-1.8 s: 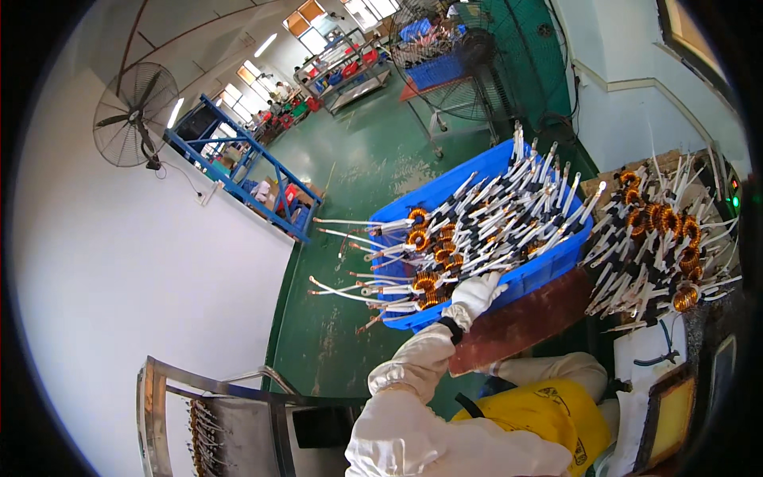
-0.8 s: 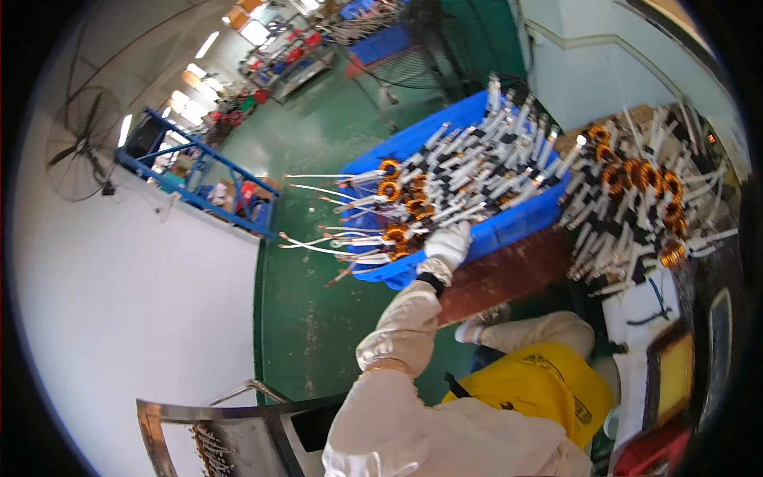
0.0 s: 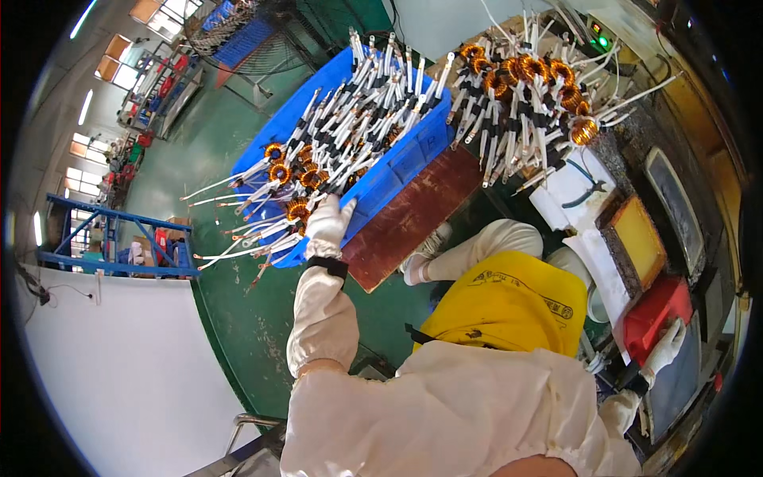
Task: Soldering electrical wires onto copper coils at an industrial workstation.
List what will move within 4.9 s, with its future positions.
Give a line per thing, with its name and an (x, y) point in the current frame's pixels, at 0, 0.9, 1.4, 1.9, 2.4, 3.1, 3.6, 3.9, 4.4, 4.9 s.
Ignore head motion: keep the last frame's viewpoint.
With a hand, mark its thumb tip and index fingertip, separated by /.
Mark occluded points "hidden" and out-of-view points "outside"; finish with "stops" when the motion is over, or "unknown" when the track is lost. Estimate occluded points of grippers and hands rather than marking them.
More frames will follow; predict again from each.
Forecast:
copper coil with white leads: hidden hidden (302, 189) (287, 186) (404, 129) (573, 197) (610, 251) (629, 262) (622, 269) (625, 296)
left hand: (354, 202)/(336, 205) (364, 217)/(345, 218) (316, 204)/(294, 199) (292, 192)/(279, 189) (398, 124)/(393, 112) (573, 195)/(584, 181) (643, 270)/(662, 247) (583, 215)/(584, 200) (609, 239)/(611, 226) (600, 189)/(606, 194)
right hand: (677, 321)/(676, 315) (680, 314)/(681, 310) (679, 313)/(679, 309) (697, 314)/(697, 306) (611, 249)/(606, 241) (622, 277)/(620, 248) (574, 277)/(581, 273) (612, 283)/(615, 299) (598, 296)/(603, 300) (616, 314)/(622, 316)

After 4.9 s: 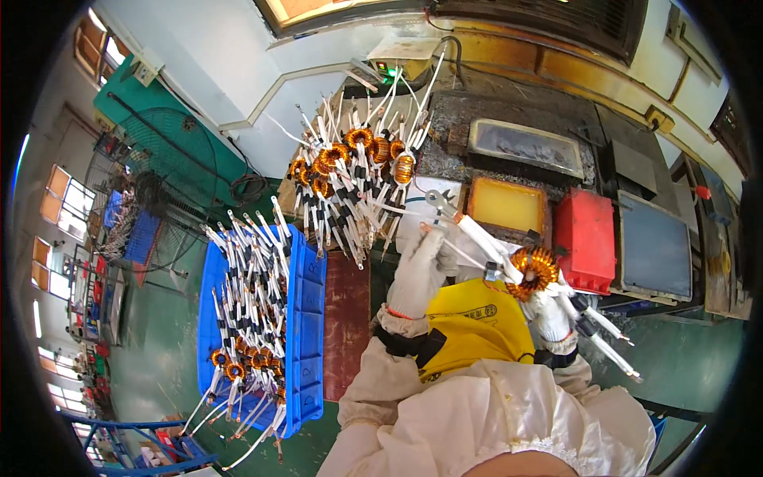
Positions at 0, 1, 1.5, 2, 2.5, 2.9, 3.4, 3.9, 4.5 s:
copper coil with white leads: (532, 272) (564, 268) (563, 280) (566, 271) (574, 254) (563, 253) (557, 250) (557, 247) (571, 240)
left hand: (433, 233)/(443, 230) (431, 216)/(443, 211) (392, 198)/(401, 186) (433, 211)/(447, 212) (504, 280)/(512, 287) (479, 244)/(491, 252) (473, 238)/(484, 249) (473, 237)/(484, 249) (484, 232)/(493, 234)
right hand: (535, 289)/(542, 286) (585, 276)/(566, 255) (587, 280)/(564, 264) (583, 285)/(569, 264) (568, 266)/(570, 260) (555, 264)/(564, 253) (554, 256)/(555, 259) (553, 254)/(557, 249) (568, 250)/(567, 246)

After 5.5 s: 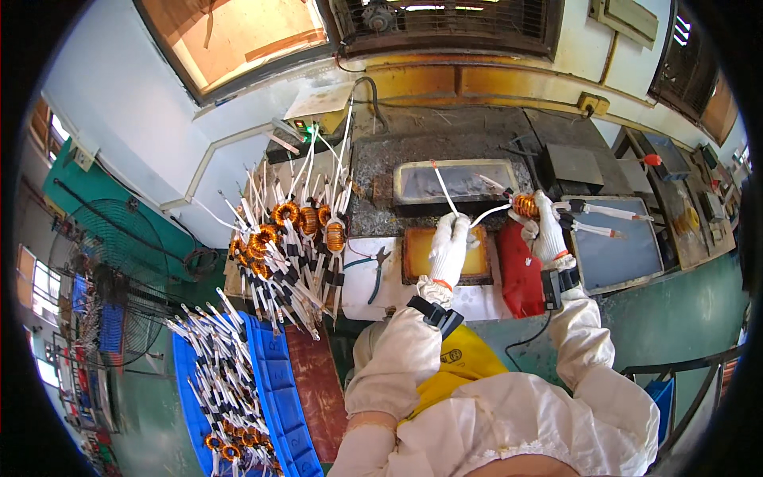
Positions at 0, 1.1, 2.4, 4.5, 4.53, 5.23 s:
left hand: (463, 219)/(465, 217) (458, 212)/(461, 213) (439, 210)/(447, 214) (444, 211)/(452, 215) (444, 211)/(452, 215) (449, 216)/(457, 219)
right hand: (541, 195)/(529, 198) (531, 191)/(521, 195) (508, 192)/(508, 200) (512, 194)/(512, 206) (512, 194)/(512, 206) (519, 200)/(519, 209)

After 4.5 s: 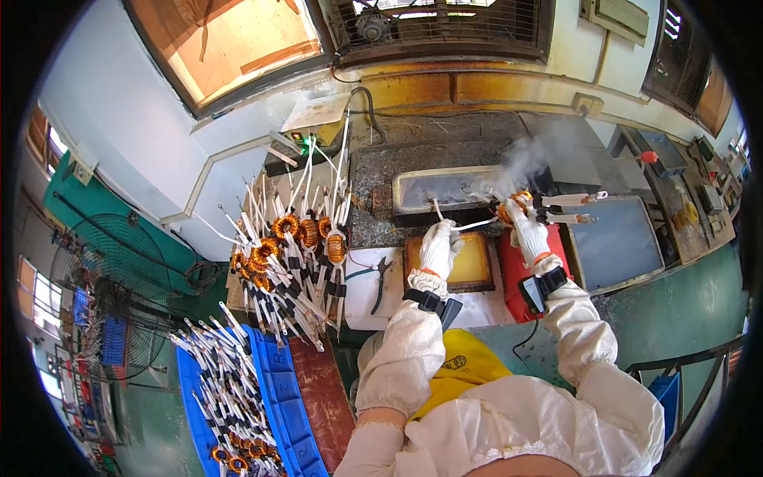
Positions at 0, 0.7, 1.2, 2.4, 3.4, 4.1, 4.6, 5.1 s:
copper coil with white leads: (516, 209) (524, 212) (532, 217) (582, 273) (562, 277) (560, 290) (555, 290) (567, 302)
left hand: (444, 220)/(452, 223) (449, 224)/(457, 227) (458, 232)/(464, 234) (532, 282)/(542, 286) (566, 297)/(557, 281) (564, 312)/(558, 290) (562, 314)/(554, 285) (563, 327)/(561, 299)
right hand: (511, 200)/(512, 212) (519, 206)/(518, 215) (532, 210)/(529, 219) (597, 275)/(571, 256) (574, 315)/(572, 308) (554, 321)/(548, 326) (617, 297)/(620, 280) (603, 289)/(607, 264)

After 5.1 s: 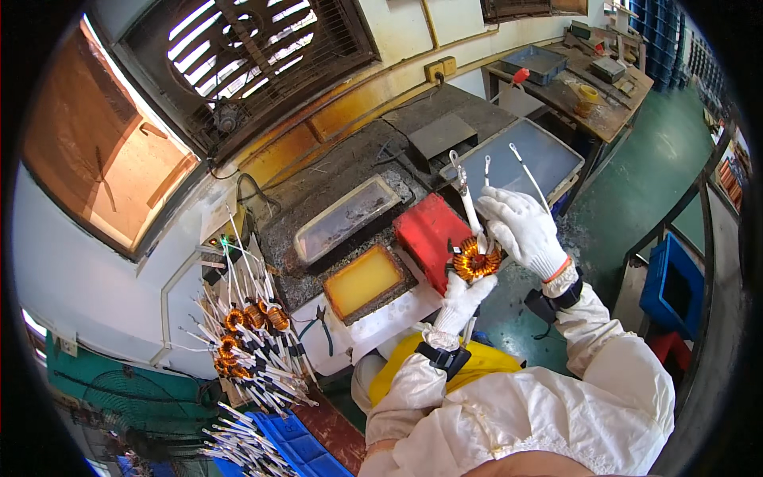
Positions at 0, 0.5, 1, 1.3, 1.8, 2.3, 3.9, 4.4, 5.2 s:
copper coil with white leads: (476, 259) (464, 256) (459, 258) (467, 264) (464, 261) (457, 262) (251, 324) (264, 320) (257, 323)
left hand: (494, 279)/(478, 257) (483, 277)/(466, 254) (474, 276)/(456, 250) (479, 284)/(465, 260) (471, 282)/(472, 272) (441, 270)/(475, 268) (257, 315)/(249, 326) (272, 313)/(260, 328) (271, 366)/(245, 372)
right hand: (495, 229)/(486, 204) (544, 196)/(539, 182) (549, 207)/(535, 209) (545, 163)/(539, 162) (521, 175)/(520, 180) (474, 243)/(445, 234) (425, 235)/(419, 226) (431, 233)/(424, 228) (432, 225)/(425, 220)

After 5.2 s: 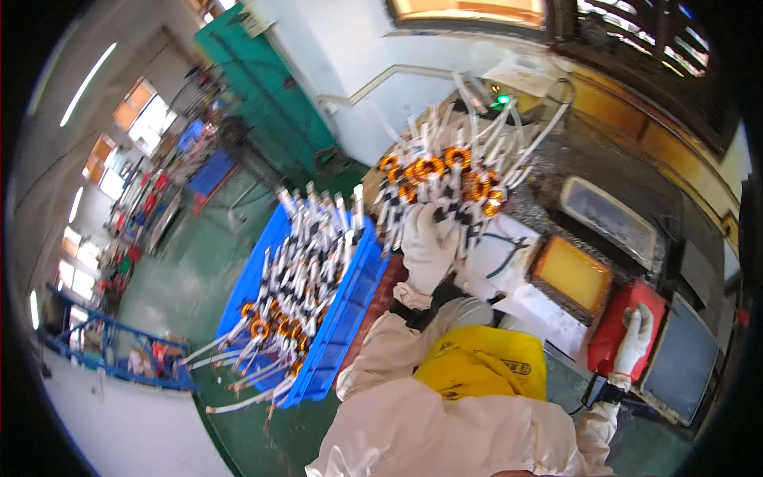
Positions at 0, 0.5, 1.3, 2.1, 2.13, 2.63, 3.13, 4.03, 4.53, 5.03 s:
left hand: (452, 228)/(432, 206) (335, 329)/(322, 330) (334, 331)/(323, 336) (328, 320)/(319, 315) (326, 317)/(318, 312) (310, 281)/(306, 279) (319, 275)/(319, 267) (256, 345)/(261, 339) (361, 239)/(367, 235) (440, 227)/(445, 221)
right hand: (638, 313)/(638, 303) (646, 307)/(645, 298) (656, 285)/(653, 280) (654, 296)/(652, 291) (654, 296)/(651, 292) (655, 295)/(649, 295) (653, 298)/(648, 298) (653, 293)/(651, 290) (515, 318)/(510, 308) (433, 317)/(436, 309)

